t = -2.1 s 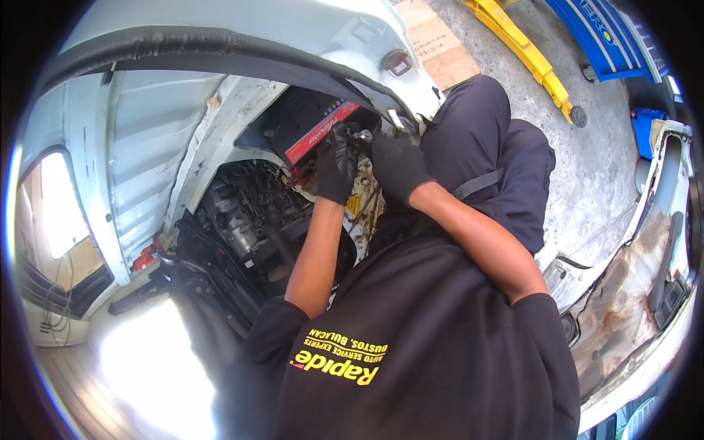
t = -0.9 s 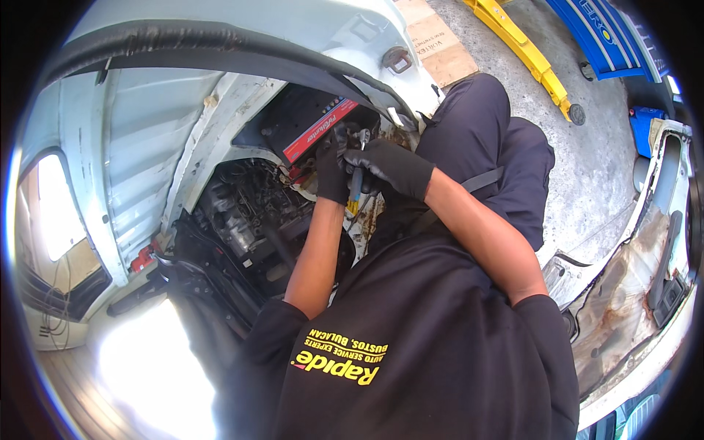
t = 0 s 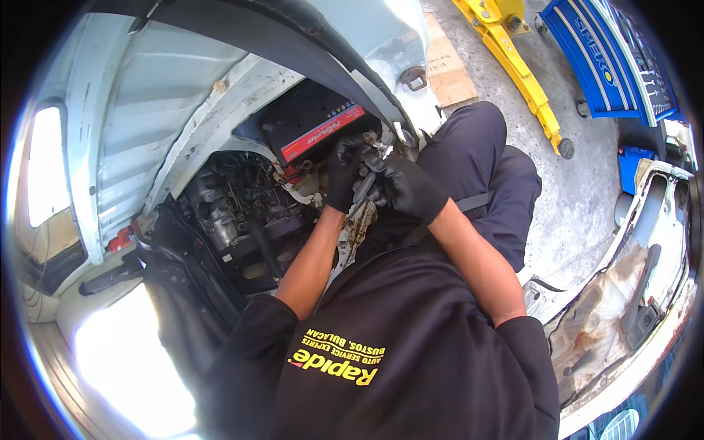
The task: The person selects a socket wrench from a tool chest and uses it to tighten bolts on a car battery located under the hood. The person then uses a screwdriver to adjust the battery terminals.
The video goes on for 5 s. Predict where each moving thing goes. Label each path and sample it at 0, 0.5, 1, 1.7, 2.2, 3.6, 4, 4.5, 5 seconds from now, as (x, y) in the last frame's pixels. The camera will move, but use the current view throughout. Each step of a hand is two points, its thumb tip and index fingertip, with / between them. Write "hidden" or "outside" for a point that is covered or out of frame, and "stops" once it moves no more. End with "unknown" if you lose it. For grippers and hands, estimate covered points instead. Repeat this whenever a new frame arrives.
ratchet socket wrench with black and blue handle: (368, 178) (366, 163) (375, 162) (359, 178) (358, 179) (372, 170) (370, 178) (382, 152) (384, 152)
right hand: (369, 159)/(364, 176) (371, 147)/(360, 161) (364, 168)/(367, 173) (356, 171)/(352, 180) (359, 177)/(356, 181) (368, 174)/(368, 175) (368, 176)/(372, 177) (379, 166)/(388, 156) (378, 166)/(387, 160)

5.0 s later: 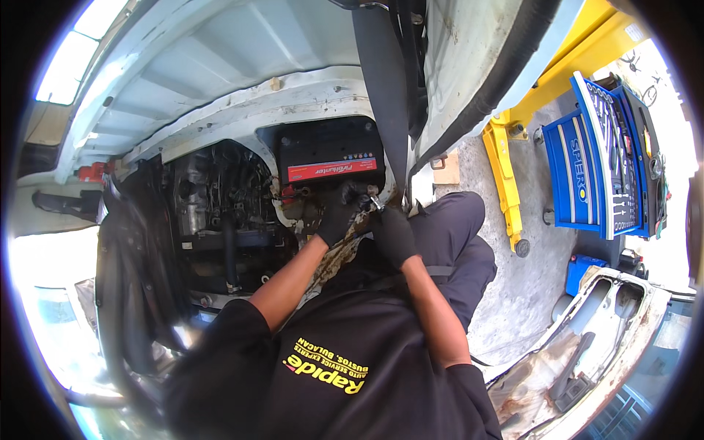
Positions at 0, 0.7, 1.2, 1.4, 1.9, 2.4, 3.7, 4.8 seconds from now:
ratchet socket wrench with black and blue handle: (380, 207) (377, 206) (370, 215) (356, 245) (360, 234) stops
battery terminal clamp with black cable: (363, 197) (361, 195) (356, 191) (348, 171) (346, 156) (354, 159) hidden hidden
left hand: (363, 198)/(366, 191) (362, 196)/(365, 190) (354, 188)/(359, 184) (344, 176)/(347, 170) (344, 162)/(342, 153) (347, 159)/(349, 144) (353, 121)/(358, 123) (380, 138)/(374, 135)
right hand: (369, 216)/(377, 214) (374, 212)/(387, 208) (369, 225)/(370, 220) (360, 238)/(363, 235) (360, 183)/(363, 179) (370, 181)/(369, 172) (372, 164)/(377, 132) (373, 160)/(382, 134)

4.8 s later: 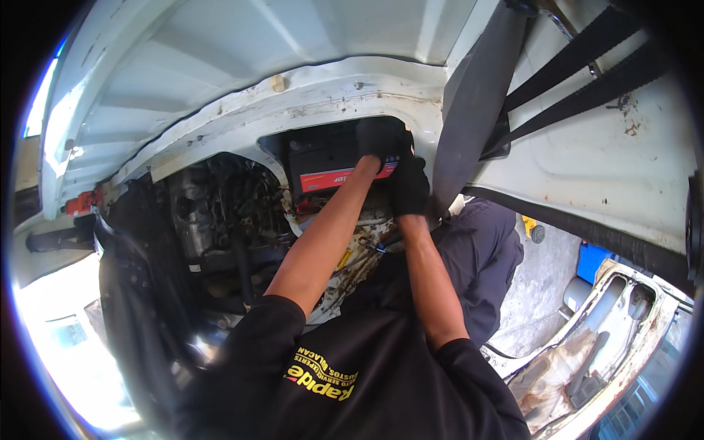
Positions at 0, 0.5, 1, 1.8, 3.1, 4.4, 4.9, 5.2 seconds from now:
left hand: (404, 136)/(395, 131) (394, 125)/(388, 120) (388, 132)/(385, 121) (392, 136)/(389, 125) (388, 132)/(386, 119) (376, 129)/(377, 115) (385, 120)/(385, 106) (385, 118)/(385, 105)

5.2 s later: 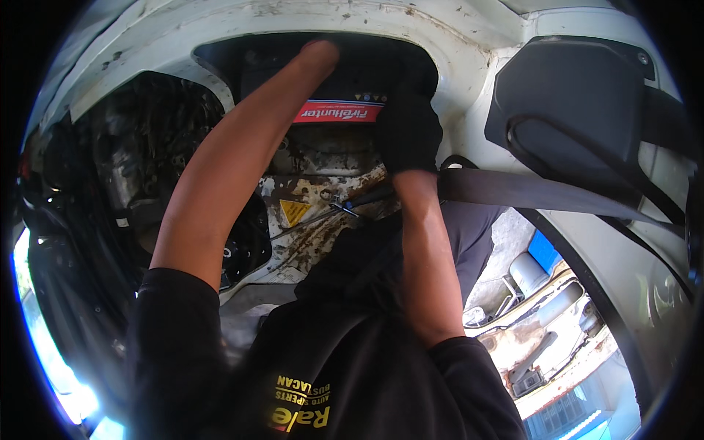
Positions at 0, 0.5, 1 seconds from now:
left hand: (391, 44)/(394, 28) (391, 47)/(393, 30) (383, 43)/(377, 27)
right hand: (397, 103)/(407, 83) (404, 101)/(422, 74) (403, 110)/(431, 70)

